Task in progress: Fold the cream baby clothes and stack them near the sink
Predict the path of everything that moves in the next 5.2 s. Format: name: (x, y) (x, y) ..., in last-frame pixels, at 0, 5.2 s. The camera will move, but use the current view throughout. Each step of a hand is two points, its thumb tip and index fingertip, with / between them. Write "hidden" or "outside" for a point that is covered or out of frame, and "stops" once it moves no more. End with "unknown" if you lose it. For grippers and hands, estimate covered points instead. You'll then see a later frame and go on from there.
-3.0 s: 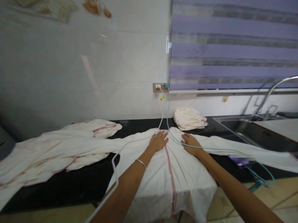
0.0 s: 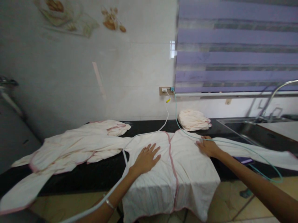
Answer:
left hand: (159, 157)/(160, 149) (144, 158)/(146, 150)
right hand: (198, 143)/(200, 140) (162, 130)/(164, 133)

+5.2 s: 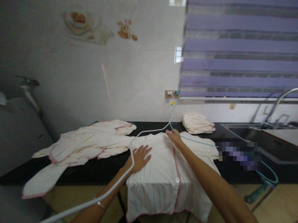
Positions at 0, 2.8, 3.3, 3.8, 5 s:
left hand: (150, 157)/(151, 150) (72, 134)/(63, 135) (63, 116)/(61, 125) unknown
right hand: (167, 131)/(169, 134) (153, 156)/(152, 147) stops

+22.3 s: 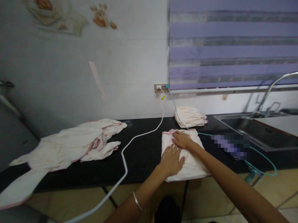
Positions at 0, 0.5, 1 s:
cream baby shirt with pink trim: (185, 155) (183, 156) (180, 160)
left hand: (184, 158)/(181, 149) (184, 160)/(180, 149) (177, 164)/(175, 153)
right hand: (173, 140)/(172, 139) (173, 137)/(176, 129) (188, 140)/(185, 135)

